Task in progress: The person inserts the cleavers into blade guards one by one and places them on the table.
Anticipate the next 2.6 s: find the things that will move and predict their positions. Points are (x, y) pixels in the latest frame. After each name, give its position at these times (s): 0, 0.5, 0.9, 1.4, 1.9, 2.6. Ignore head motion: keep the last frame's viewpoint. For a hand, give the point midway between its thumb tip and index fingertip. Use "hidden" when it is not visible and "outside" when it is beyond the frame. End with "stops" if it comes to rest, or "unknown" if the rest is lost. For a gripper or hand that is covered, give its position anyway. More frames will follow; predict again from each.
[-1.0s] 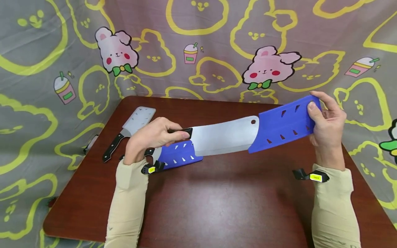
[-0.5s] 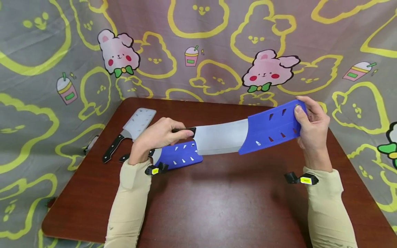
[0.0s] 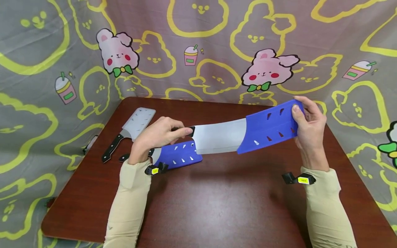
steel cleaver with black handle: (208, 136) (214, 134) (214, 132) (210, 132) (209, 132) (219, 136)
blue plastic blade guard: (272, 126) (253, 128) (245, 130) (238, 132) (237, 132) (245, 139)
left hand: (185, 137) (194, 136) (198, 136) (197, 136) (198, 136) (204, 139)
right hand: (296, 102) (276, 107) (268, 110) (259, 113) (257, 115) (258, 128)

